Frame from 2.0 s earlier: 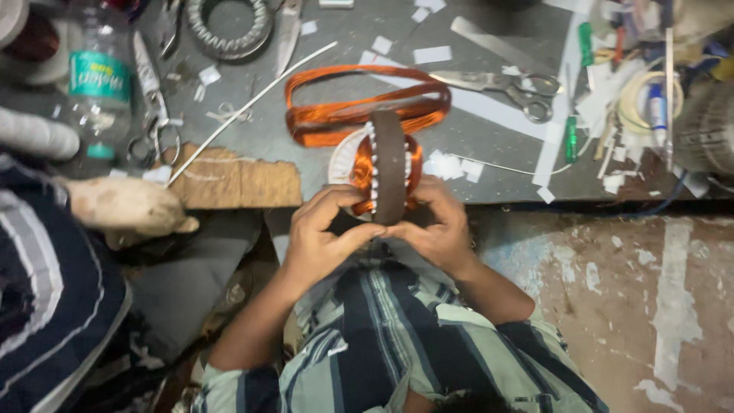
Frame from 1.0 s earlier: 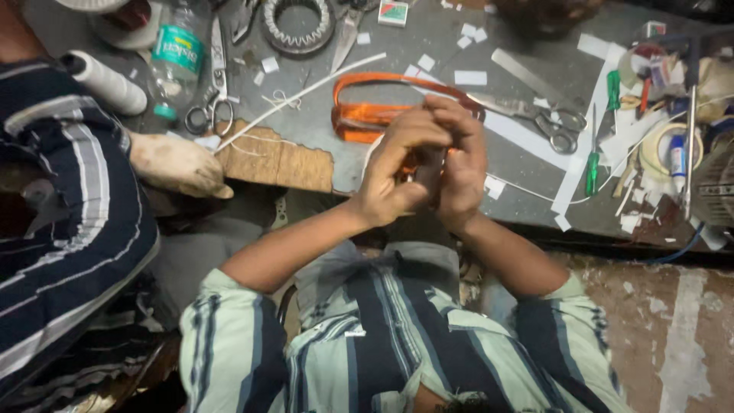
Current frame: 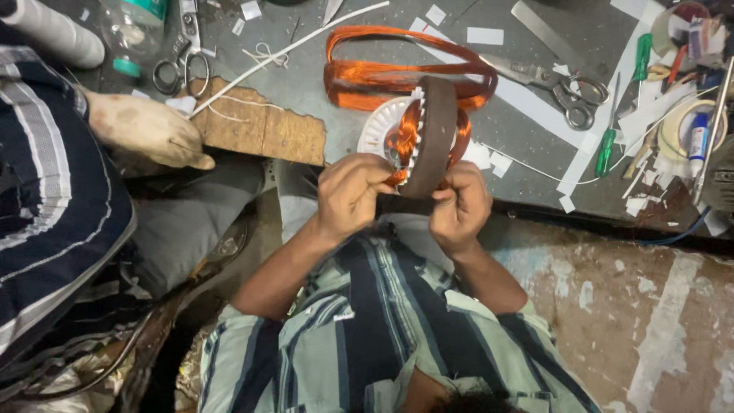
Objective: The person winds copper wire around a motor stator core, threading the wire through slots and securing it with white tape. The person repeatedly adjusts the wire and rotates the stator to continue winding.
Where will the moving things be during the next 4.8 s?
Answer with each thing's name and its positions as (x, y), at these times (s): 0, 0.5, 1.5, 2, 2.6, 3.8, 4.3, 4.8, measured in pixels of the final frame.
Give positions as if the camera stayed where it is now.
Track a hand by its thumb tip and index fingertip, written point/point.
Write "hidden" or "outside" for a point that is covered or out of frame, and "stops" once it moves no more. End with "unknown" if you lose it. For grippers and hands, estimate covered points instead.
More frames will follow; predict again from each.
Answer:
motor stator core with copper windings: (431, 138) (427, 140) (403, 148) (405, 153) (427, 149) (439, 127) stops
copper wire coil loop: (401, 63) (401, 63) (401, 63) (401, 63) (401, 63) (435, 20) (432, 6) (286, 53)
left hand: (389, 180)/(385, 175) (375, 182)/(382, 174) (370, 204)/(359, 160) (375, 207)/(363, 150) (398, 206)/(388, 165) (332, 70)/(346, 70) (337, 83)/(353, 69) (403, 135)/(435, 60)
right hand: (441, 181)/(444, 183) (423, 182)/(436, 180) (404, 214)/(424, 184) (408, 214)/(419, 187) (418, 194)/(432, 176) outside unknown

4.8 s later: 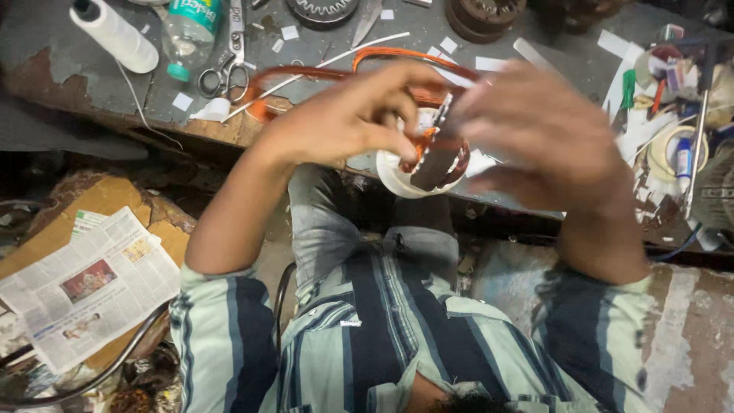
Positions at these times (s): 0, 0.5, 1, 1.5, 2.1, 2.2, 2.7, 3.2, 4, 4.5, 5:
motor stator core with copper windings: (437, 149) (407, 152) (392, 149) (377, 158) (377, 161) (377, 156) (373, 159) (373, 153) (377, 150) (371, 153) (368, 159)
copper wire coil loop: (292, 83) (281, 119) (290, 108) (434, 156) (451, 166) (454, 164) (449, 160) (453, 159) (425, 173) (434, 178) (435, 182)
left hand: (401, 155)/(429, 86) (360, 163)/(378, 110) (347, 167)/(392, 113) (341, 175)/(360, 146) (351, 177)/(369, 158) (348, 176)/(369, 156) (346, 172)/(368, 149) (335, 174)/(361, 156) (362, 125)/(372, 111) (362, 138)/(365, 123) (359, 134)/(360, 124)
right hand: (474, 178)/(474, 147) (390, 207)/(403, 186) (425, 179)/(428, 155) (481, 181)/(493, 178) (417, 194)/(422, 185) (427, 197)/(433, 190) (411, 187)/(416, 180) (425, 193)/(419, 180) (441, 154)/(442, 142) (445, 143)/(447, 139) (450, 146)/(434, 136)

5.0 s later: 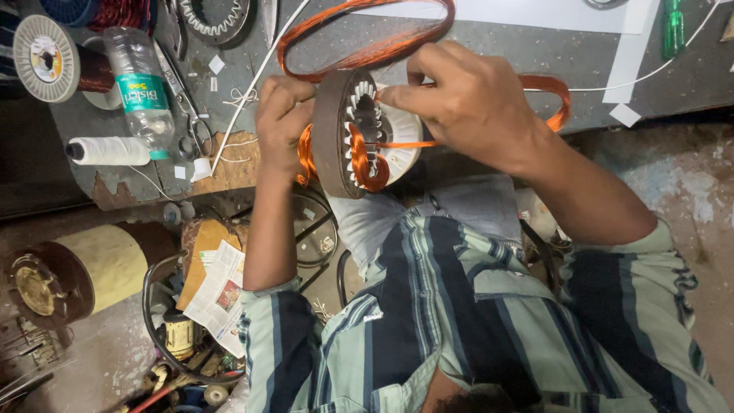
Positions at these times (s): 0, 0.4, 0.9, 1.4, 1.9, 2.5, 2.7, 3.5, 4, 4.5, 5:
motor stator core with copper windings: (345, 134) (341, 140) (350, 135) (393, 120) (388, 126) (348, 136) (347, 133) (353, 119) (351, 116) (353, 118) (400, 126)
copper wire coil loop: (427, 132) (424, 123) (459, 116) (468, 115) (441, 108) (456, 87) (460, 92) (486, 78) (448, 118) (528, 80) (523, 31)
left hand: (323, 111)/(316, 102) (328, 112)/(324, 99) (329, 139)/(334, 91) (341, 130)/(343, 84) (343, 127)/(338, 84) (321, 135)/(325, 84) (327, 135)/(323, 78) (315, 93)/(312, 72) (333, 101)/(326, 82) (310, 118)/(309, 87) (386, 195)/(338, 129)
right hand: (406, 92)/(374, 94) (467, 98)/(429, 75) (588, 87)/(579, 79) (432, 158)/(423, 152) (486, 173)/(459, 163) outside (574, 8)/(551, 13) outside/(569, 3) (382, 95)/(376, 73) (399, 138)/(375, 81) (422, 115)/(393, 83)

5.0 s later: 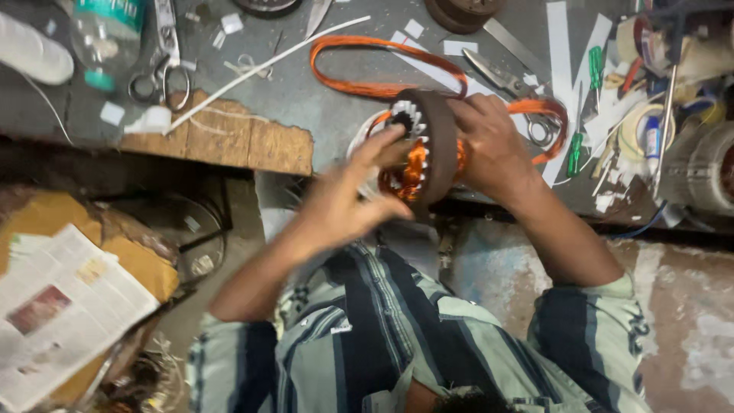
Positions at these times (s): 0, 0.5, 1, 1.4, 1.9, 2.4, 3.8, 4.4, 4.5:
motor stator core with copper windings: (427, 154) (433, 144) (427, 145) (424, 137) (417, 134) (414, 137) (406, 150) (400, 143) (398, 143)
copper wire coil loop: (539, 126) (532, 116) (522, 121) (523, 119) (524, 115) (530, 128) (526, 152) stops
left hand: (401, 204)/(394, 133) (367, 158)/(368, 151) (375, 181)/(393, 174) (386, 185)/(385, 182) (388, 188)/(392, 181) (369, 136)/(364, 133) (395, 126)/(387, 115) (407, 120)/(403, 107) (402, 122)/(404, 104)

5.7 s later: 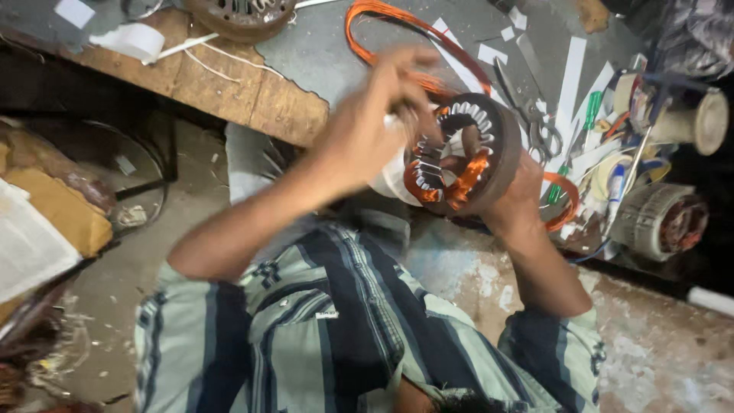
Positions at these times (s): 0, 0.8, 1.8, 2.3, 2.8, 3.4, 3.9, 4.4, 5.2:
motor stator core with copper windings: (464, 155) (467, 117) (467, 117) (467, 117) (467, 117) (439, 149) (431, 141) (429, 140) (415, 144)
copper wire coil loop: (559, 200) (479, 199) (445, 193) (445, 209) (463, 201) (466, 182) (452, 168) (442, 173) (433, 178)
left hand: (428, 143)/(429, 71) (477, 186)/(503, 110) (480, 215)/(498, 190) (392, 226)/(405, 230) (394, 204)/(392, 135) (359, 139)/(381, 106) (385, 146)/(407, 129) (362, 139)/(368, 124) (359, 152)/(369, 122)
right hand: (451, 160)/(463, 126) (502, 200)/(505, 168) (512, 246)/(476, 196) (448, 188)/(447, 162) (434, 192)/(435, 179) (431, 191)/(430, 179) (412, 178)/(419, 173) (419, 183)/(424, 169) (416, 185)/(419, 168)

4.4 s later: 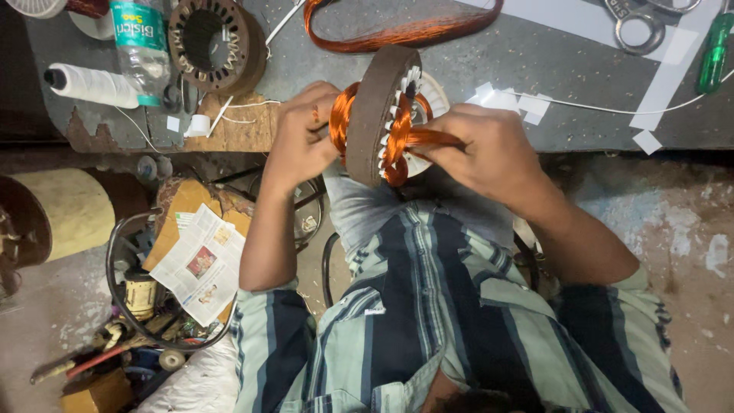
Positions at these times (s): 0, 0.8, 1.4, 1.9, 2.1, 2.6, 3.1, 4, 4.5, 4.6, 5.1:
copper wire coil loop: (427, 137) (419, 146) (416, 144) (447, 151) (447, 151) (447, 151) (447, 151) (447, 151) (447, 151) (447, 151) (448, 133)
small white insulation paper piece: (532, 104) (532, 104) (532, 104) (532, 104) (546, 99) (563, 141) (516, 161) (444, 194) (420, 216) (439, 181) hidden
left hand: (345, 136)/(348, 118) (353, 146)/(350, 114) (343, 144)/(349, 95) (327, 145)/(330, 113) (312, 168)/(293, 150) (425, 226)/(426, 221) (453, 226)/(459, 219) (436, 193)/(446, 177) (396, 210)/(396, 201) (335, 174)/(333, 168) (342, 141)/(343, 127)
right hand: (422, 152)/(426, 133) (418, 156)/(414, 136) (419, 159)/(421, 137) (599, 92)/(604, 84) (584, 105)/(567, 91) (565, 142)/(576, 143) (607, 72)/(612, 73) (447, 201)/(449, 179) (439, 209)/(442, 200) (447, 188)/(449, 179) (435, 148)/(444, 142)

